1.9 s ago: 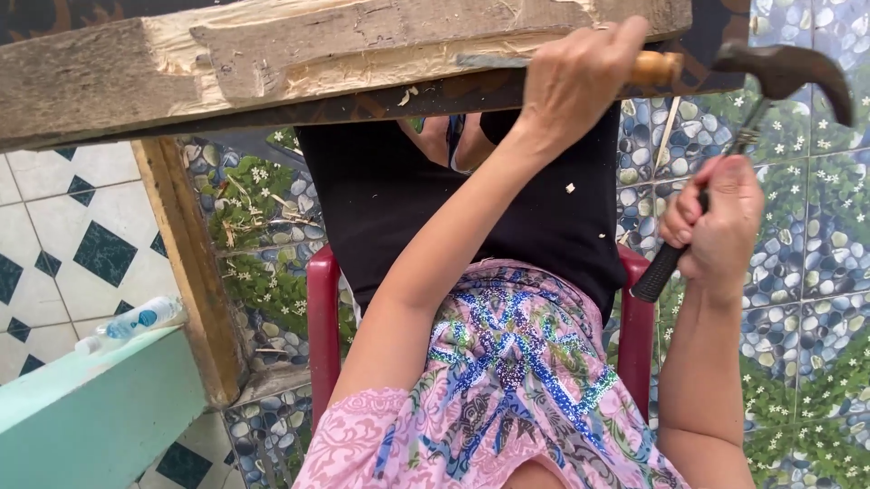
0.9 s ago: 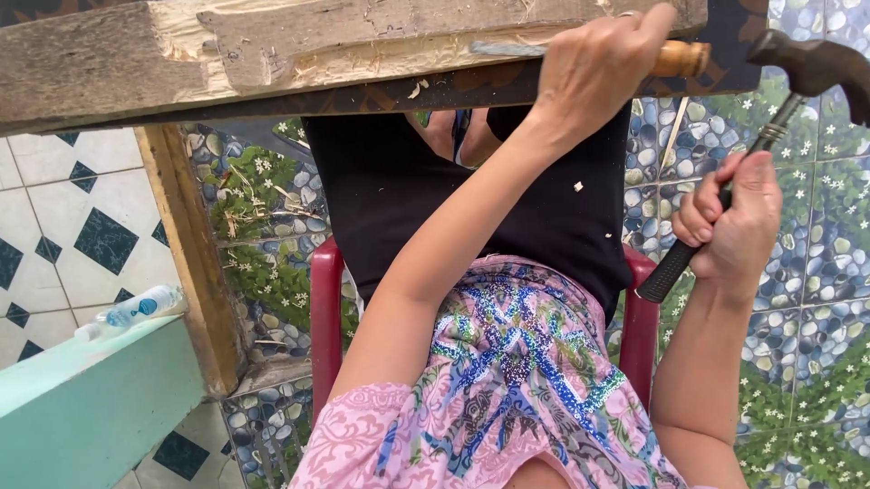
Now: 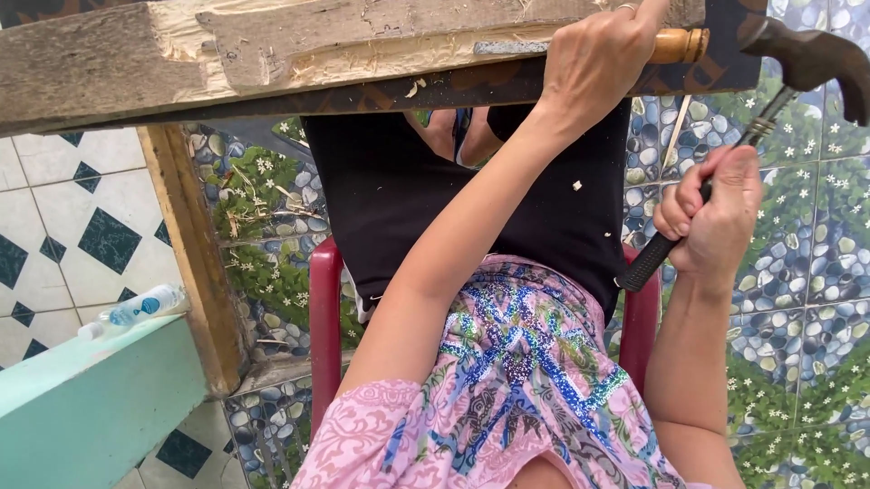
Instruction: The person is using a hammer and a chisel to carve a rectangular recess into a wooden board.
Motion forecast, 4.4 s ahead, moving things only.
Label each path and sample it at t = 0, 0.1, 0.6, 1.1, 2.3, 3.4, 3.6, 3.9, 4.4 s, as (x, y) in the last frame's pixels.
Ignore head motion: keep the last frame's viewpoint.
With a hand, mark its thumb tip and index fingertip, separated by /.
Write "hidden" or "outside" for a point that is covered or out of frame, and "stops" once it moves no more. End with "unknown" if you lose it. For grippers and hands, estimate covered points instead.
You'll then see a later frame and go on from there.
claw hammer with black grip: (759, 128) (725, 126) (794, 139) (734, 123) (747, 122) (756, 133) (745, 129) (739, 137) (732, 132)
chisel with wooden handle: (593, 46) (576, 48) (602, 49) (586, 46) (595, 42) (599, 48) (592, 52) (587, 53) (578, 58)
left hand: (610, 13)/(645, 2) (595, 16)/(628, 3) (632, 10)/(648, 37) (624, 12)/(631, 28) (642, 13)/(635, 31) (632, 13)/(656, 5) (623, 21)/(646, 19) (619, 24)/(633, 38) (609, 24)/(626, 42)
right hand: (742, 149)/(705, 172) (708, 149)/(682, 178) (782, 161)/(739, 186) (719, 144)/(689, 173) (725, 141)/(695, 169) (730, 156)/(704, 184) (725, 149)/(695, 175) stops

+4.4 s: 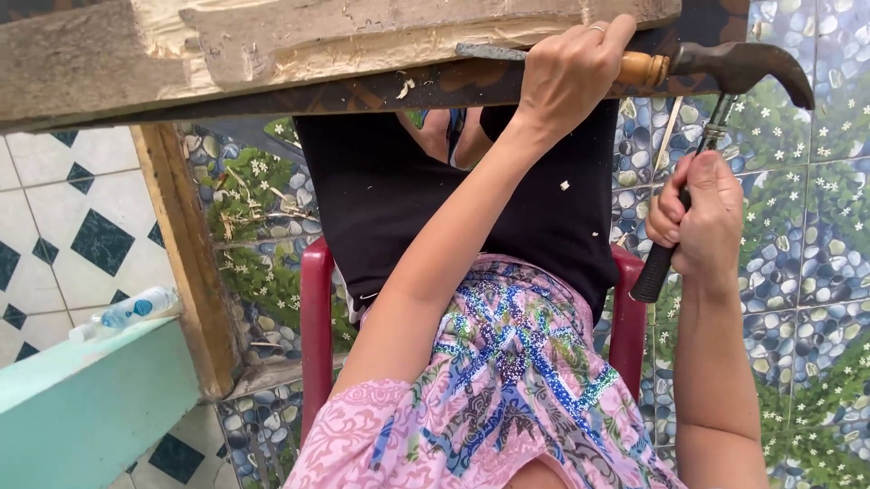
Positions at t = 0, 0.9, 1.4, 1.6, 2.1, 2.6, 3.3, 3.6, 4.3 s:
claw hammer with black grip: (712, 133) (734, 130) (758, 149) (692, 125) (703, 143) (745, 115) (699, 107) (772, 134) (697, 112)
chisel with wooden handle: (563, 61) (538, 54) (570, 50) (560, 48) (569, 46) (571, 29) (542, 34) stops
left hand: (593, 28)/(609, 45) (574, 23)/(577, 37) (606, 22)/(615, 43) (601, 20)/(605, 31) (635, 29)/(620, 29) outside/(618, 14) outside/(591, 11) outside/(590, 8) outside/(592, 3)
right hand: (702, 151)/(677, 182) (719, 145)/(686, 175) (740, 170)/(705, 193) (677, 147)/(654, 173) (693, 163)/(665, 189) (728, 136)/(693, 165) (689, 128)/(666, 161) (758, 159)/(718, 182) (679, 125)/(652, 148)

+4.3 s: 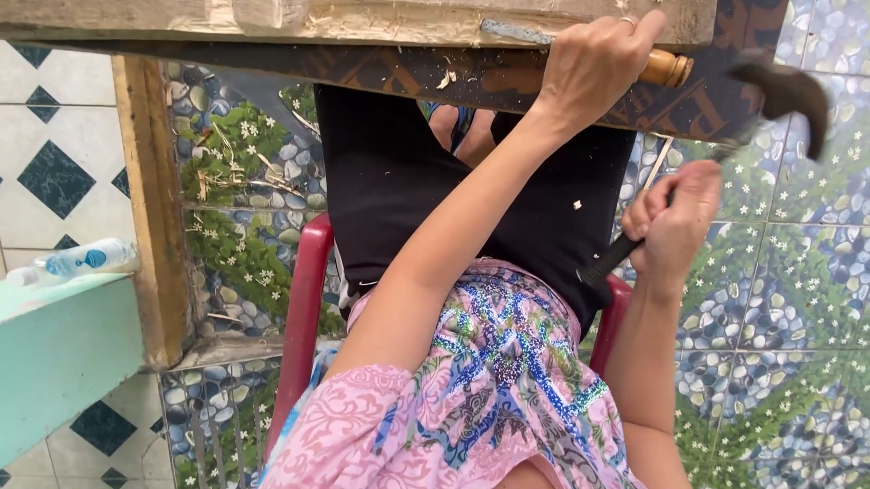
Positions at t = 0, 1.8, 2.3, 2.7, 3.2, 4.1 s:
claw hammer with black grip: (723, 152) (717, 183) (714, 182) (722, 185) (721, 180) (666, 184)
chisel with wooden handle: (586, 48) outside outside outside outside (355, 50)
left hand: (635, 18)/(639, 30) outside outside outside unknown
right hand: (705, 162)/(674, 179) (710, 196)/(676, 219) (707, 197)/(673, 219) (715, 197)/(679, 218) (712, 194)/(677, 216) (663, 193)/(638, 213)

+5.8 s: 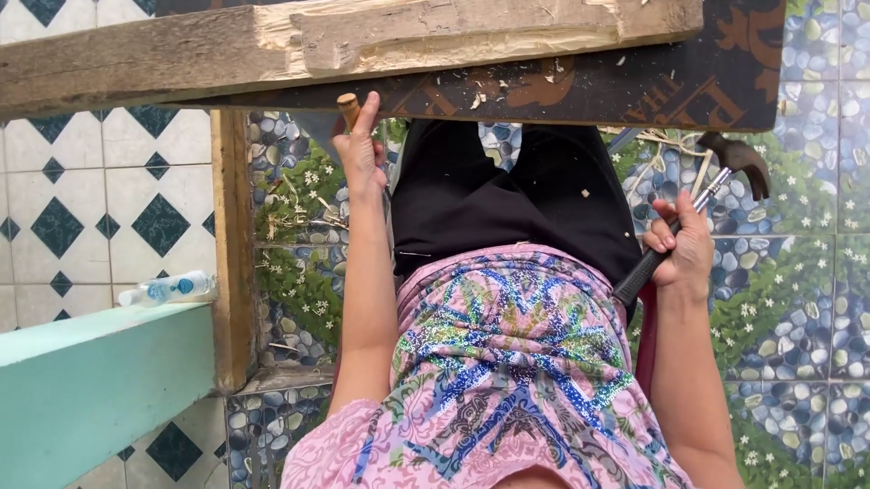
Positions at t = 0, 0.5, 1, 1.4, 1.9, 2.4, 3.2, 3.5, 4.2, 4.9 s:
claw hammer with black grip: (701, 201) (769, 147) (798, 124) (810, 97) (719, 134) (668, 122) (684, 218) (754, 239) (830, 270) (829, 198)
chisel with wooden handle: (364, 147) (343, 157) (355, 156) (355, 160) (355, 159) (352, 157) (335, 193) (346, 208) (619, 115) (613, 110)
dark plywood-top table: (469, 79) (506, 67) (512, 58) (521, 36) (495, 51) (482, 50) (467, 40) (469, 105) stops
long carved wooden board: (347, 38) (377, 42) (387, 43) (394, 23) (390, 35) (379, 35) (389, 85) (394, 76) stops
left hand: (374, 94)/(355, 113) (309, 116)/(320, 126) (316, 112)/(343, 121) (315, 114)/(328, 111) (316, 113)/(325, 113) (304, 107)/(335, 112) (318, 149)/(329, 166) (405, 191)/(367, 159) (707, 141)/(685, 105) (660, 93)/(661, 92)
right hand: (688, 194)/(688, 205) (785, 122)/(760, 143) (762, 104)/(778, 133) (787, 65)/(797, 90) (736, 109)/(719, 128) (692, 90)/(690, 87) (701, 178)/(706, 186) (771, 215)/(754, 228) (864, 237)/(844, 223) (804, 215)/(752, 230)

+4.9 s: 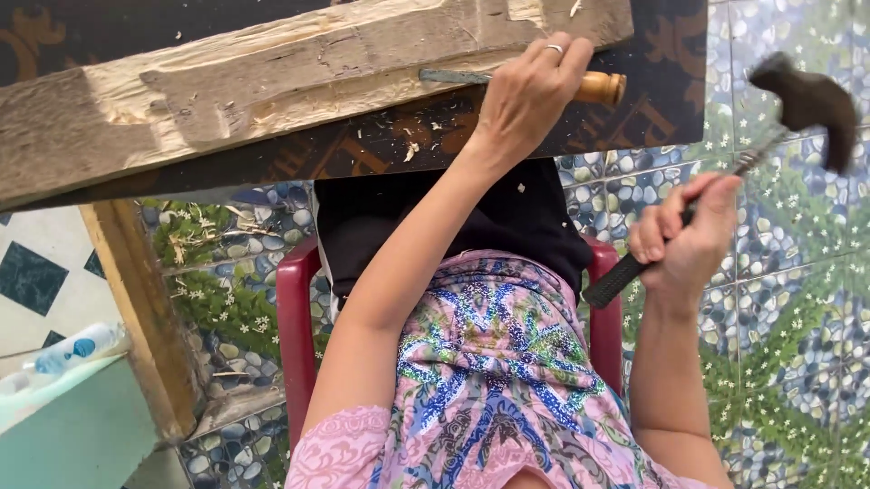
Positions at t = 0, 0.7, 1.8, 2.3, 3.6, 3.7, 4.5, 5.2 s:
claw hammer with black grip: (741, 166) (661, 151) (670, 121) (650, 115) (678, 126) (682, 138) (596, 133) (647, 145)
chisel with wooden handle: (523, 82) (511, 71) (505, 63) (497, 55) (468, 57) (462, 63) (444, 72) (487, 87)
left hand: (568, 57)/(570, 58) (542, 37)/(552, 45) (551, 30)/(548, 44) (525, 33)/(536, 39) (493, 56)/(510, 30) (493, 56)/(509, 37) (482, 79)/(486, 62) (528, 77)/(532, 84)
right hand: (720, 185)/(673, 204) (664, 168)/(635, 193) (658, 147)/(628, 172) (651, 139)/(621, 166) (676, 140)/(645, 163) (674, 146)/(647, 168) (598, 149)/(577, 178) (645, 163)/(618, 186)

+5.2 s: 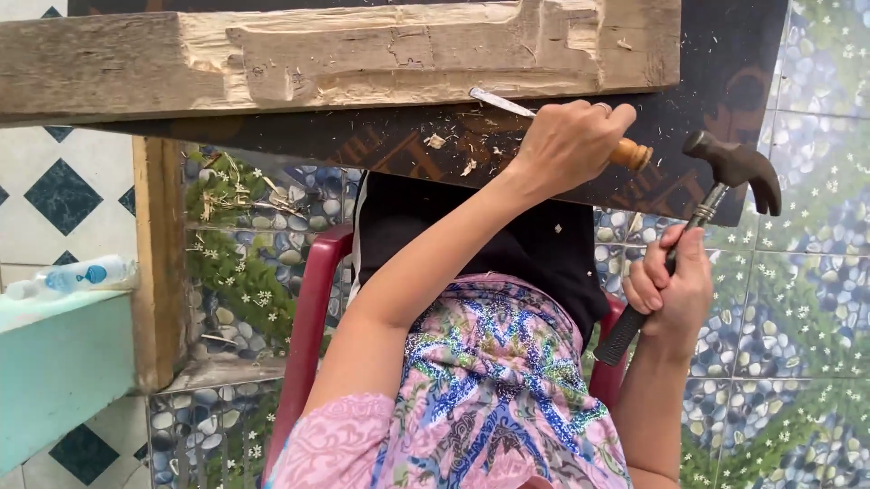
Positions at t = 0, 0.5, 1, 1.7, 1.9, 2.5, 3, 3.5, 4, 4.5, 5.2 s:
claw hammer with black grip: (703, 213) (703, 199) (709, 178) (679, 190) (658, 184) (705, 199) (666, 179) (670, 162) (662, 155) (654, 157) (654, 159)
chisel with wooden handle: (560, 125) (557, 115) (543, 95) (549, 104) (541, 100) (549, 83) (548, 85) (546, 79) (532, 73) (526, 80) (518, 84)
left hand: (601, 126)/(603, 133) (593, 97)/(598, 114) (595, 77)/(589, 87) (599, 77)/(596, 85) (597, 81)/(589, 83) (597, 53)/(598, 56) (595, 54)/(595, 59) (585, 51)/(590, 55) (569, 48)/(577, 48) (547, 70)/(568, 68) (535, 63)/(551, 67)
right hand: (697, 229)/(666, 244) (686, 217)/(656, 235) (683, 199)/(653, 217) (665, 204)/(639, 222) (647, 200)/(626, 220) (694, 212)/(665, 231) (657, 195)/(634, 215) (663, 178)/(640, 201) (656, 173)/(634, 197) (645, 173)/(628, 198) (647, 170)/(626, 195)

